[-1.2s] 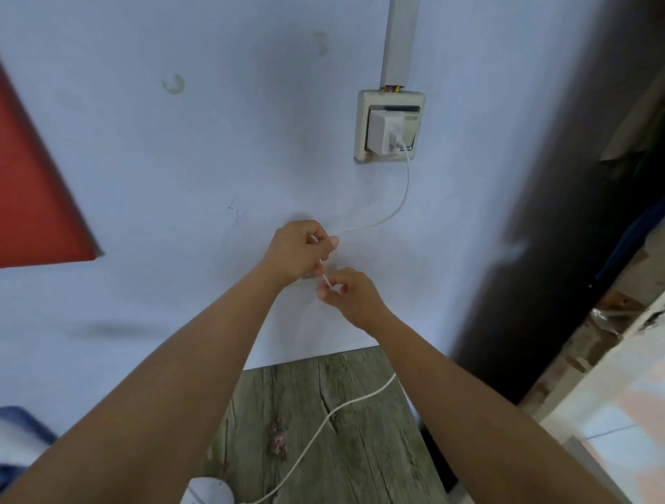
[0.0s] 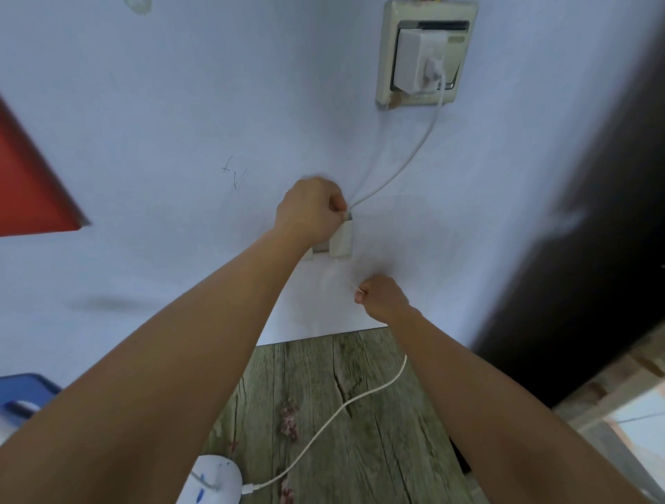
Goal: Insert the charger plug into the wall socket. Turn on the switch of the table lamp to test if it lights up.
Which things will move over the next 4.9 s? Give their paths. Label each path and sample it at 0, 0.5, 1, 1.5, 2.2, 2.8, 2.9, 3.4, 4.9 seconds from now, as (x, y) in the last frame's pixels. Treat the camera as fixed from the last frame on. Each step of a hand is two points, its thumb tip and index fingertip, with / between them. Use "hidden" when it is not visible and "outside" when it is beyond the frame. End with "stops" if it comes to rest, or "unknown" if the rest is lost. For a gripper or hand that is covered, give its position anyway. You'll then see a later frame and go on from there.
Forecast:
white charging cable: (359, 291) (350, 301) (345, 312) (351, 306) (350, 326) stops
left hand: (343, 212)/(344, 210) (319, 239)/(324, 223) (355, 385)/(347, 383) (323, 386)/(326, 385) (238, 463)/(249, 468) outside/(152, 500) outside/(156, 492) outside/(159, 485) outside/(154, 482)
right hand: (360, 292)/(366, 303) (353, 291)/(354, 300) (344, 296)/(350, 300) (352, 307)/(360, 297) (274, 421)/(270, 420) outside/(200, 457) outside/(198, 459) outside/(205, 457) outside/(208, 454)

